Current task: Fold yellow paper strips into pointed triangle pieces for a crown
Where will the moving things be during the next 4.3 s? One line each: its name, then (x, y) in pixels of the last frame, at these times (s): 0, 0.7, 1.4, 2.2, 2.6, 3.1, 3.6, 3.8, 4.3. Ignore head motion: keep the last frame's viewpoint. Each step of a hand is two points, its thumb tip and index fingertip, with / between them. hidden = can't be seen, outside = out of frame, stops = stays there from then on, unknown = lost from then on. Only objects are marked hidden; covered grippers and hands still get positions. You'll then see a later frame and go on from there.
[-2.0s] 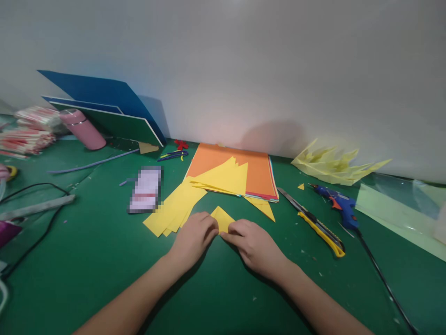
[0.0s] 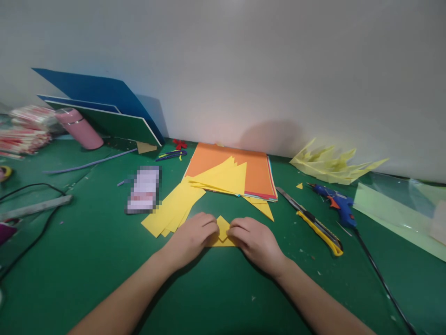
left hand: (212, 230)/(216, 239) (214, 236)/(217, 244) (211, 232)/(213, 239) (209, 233)/(211, 242) (211, 234)/(211, 245) (208, 242)/(218, 246) (208, 248)/(218, 250) (208, 247)/(218, 249) (216, 240)/(218, 244)
right hand: (232, 232)/(227, 238) (231, 235)/(229, 243) (233, 234)/(228, 235) (232, 234)/(229, 237) (233, 235)/(228, 238) (236, 235)/(228, 237) (235, 239)/(223, 236) (235, 240)/(217, 235) (227, 243)/(215, 234)

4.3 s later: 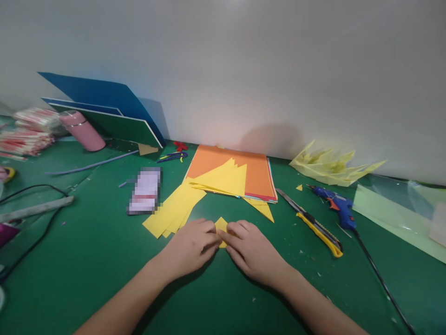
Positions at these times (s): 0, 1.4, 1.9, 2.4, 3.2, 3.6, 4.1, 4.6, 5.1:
small folded yellow paper triangle: (222, 231) (232, 235) (243, 226) (246, 219) (252, 208) (253, 206) hidden hidden hidden
folded yellow paper triangle stack: hidden (269, 218) hidden hidden (254, 201) (252, 202) (249, 201) (254, 204) (260, 207)
creased yellow paper square: (229, 181) (229, 181) (229, 181) (229, 181) (229, 181) (229, 181) (235, 181) (253, 195) (231, 207)
left hand: (216, 241)/(219, 245) (267, 220)/(276, 224) (265, 204)/(270, 208) (262, 194)/(274, 197) (241, 192)/(254, 191) (239, 203)/(249, 192) (225, 192)/(229, 174) (224, 205)/(235, 185) (235, 245)/(227, 207)
right hand: (228, 244)/(216, 235) (232, 243)/(236, 233) (239, 228)/(246, 225) (247, 216)/(252, 212) (248, 218)/(242, 210) (257, 213)/(250, 198) (261, 214)/(248, 207) (251, 213)/(248, 204) (232, 257)/(228, 206)

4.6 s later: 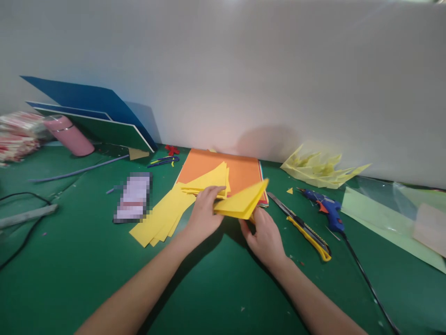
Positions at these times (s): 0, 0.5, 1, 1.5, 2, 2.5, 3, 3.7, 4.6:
creased yellow paper square: (242, 202) (218, 217) (224, 226) (218, 226) (223, 226) (211, 225) (214, 222) (211, 249) (205, 245)
left hand: (215, 211)/(226, 191) (226, 253)/(218, 213) (231, 261)/(207, 213) (231, 266)/(222, 225) (232, 268)/(222, 225) (233, 264)/(232, 240) (203, 219)/(211, 219) (207, 234)/(206, 222) (205, 229)/(198, 224)
right hand: (242, 219)/(239, 210) (220, 267)/(217, 213) (221, 252)/(213, 235) (224, 253)/(218, 218) (232, 255)/(221, 214) (225, 242)/(222, 222) unknown

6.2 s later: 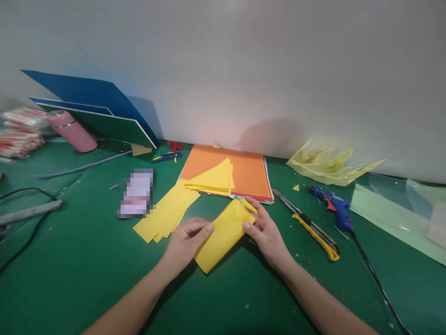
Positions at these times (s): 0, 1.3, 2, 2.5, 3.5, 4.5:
creased yellow paper square: (224, 234) (231, 231) (230, 230) (227, 240) (215, 240) (214, 240)
left hand: (214, 227)/(217, 234) (220, 232)/(220, 231) (219, 232)/(220, 230) (219, 240)/(225, 222) (205, 238)/(207, 210) (202, 265)/(206, 220)
right hand: (243, 221)/(243, 197) (229, 232)/(225, 226) (228, 232)/(225, 226) (234, 225)/(224, 225) (222, 243)/(210, 237) (219, 248)/(209, 239)

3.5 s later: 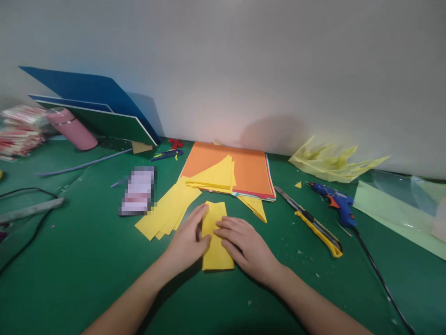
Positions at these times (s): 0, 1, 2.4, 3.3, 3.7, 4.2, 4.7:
left hand: (207, 235)/(208, 207) (204, 262)/(208, 217) (210, 256)/(207, 215) (211, 254)/(211, 225) (210, 255)/(209, 225) (210, 253)/(210, 217) (211, 254)/(211, 217)
right hand: (224, 240)/(212, 235) (221, 245)/(210, 237) (218, 251)/(208, 238) (217, 258)/(209, 243) (220, 259)/(216, 224) (221, 262)/(223, 227) (224, 270)/(239, 274)

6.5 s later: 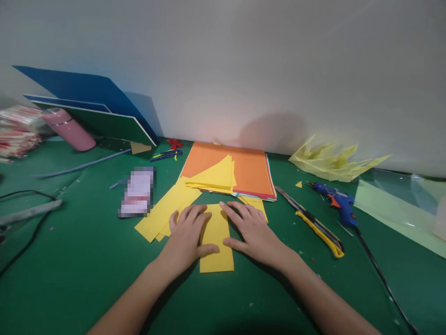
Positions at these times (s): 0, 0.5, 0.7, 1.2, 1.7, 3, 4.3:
creased yellow paper square: (216, 238) (216, 238) (216, 238) (216, 237) (210, 221) (224, 233) (224, 235)
left hand: (214, 246)/(211, 218) (214, 248)/(212, 217) (214, 246)/(212, 219) (215, 248)/(208, 229) (210, 218)/(205, 219) (222, 223)/(217, 227) (220, 226)/(217, 227)
right hand: (224, 240)/(219, 206) (225, 281)/(217, 217) (219, 255)/(215, 213) (225, 239)/(213, 212) (236, 221)/(228, 199) (231, 220)/(233, 224) (231, 222)/(226, 223)

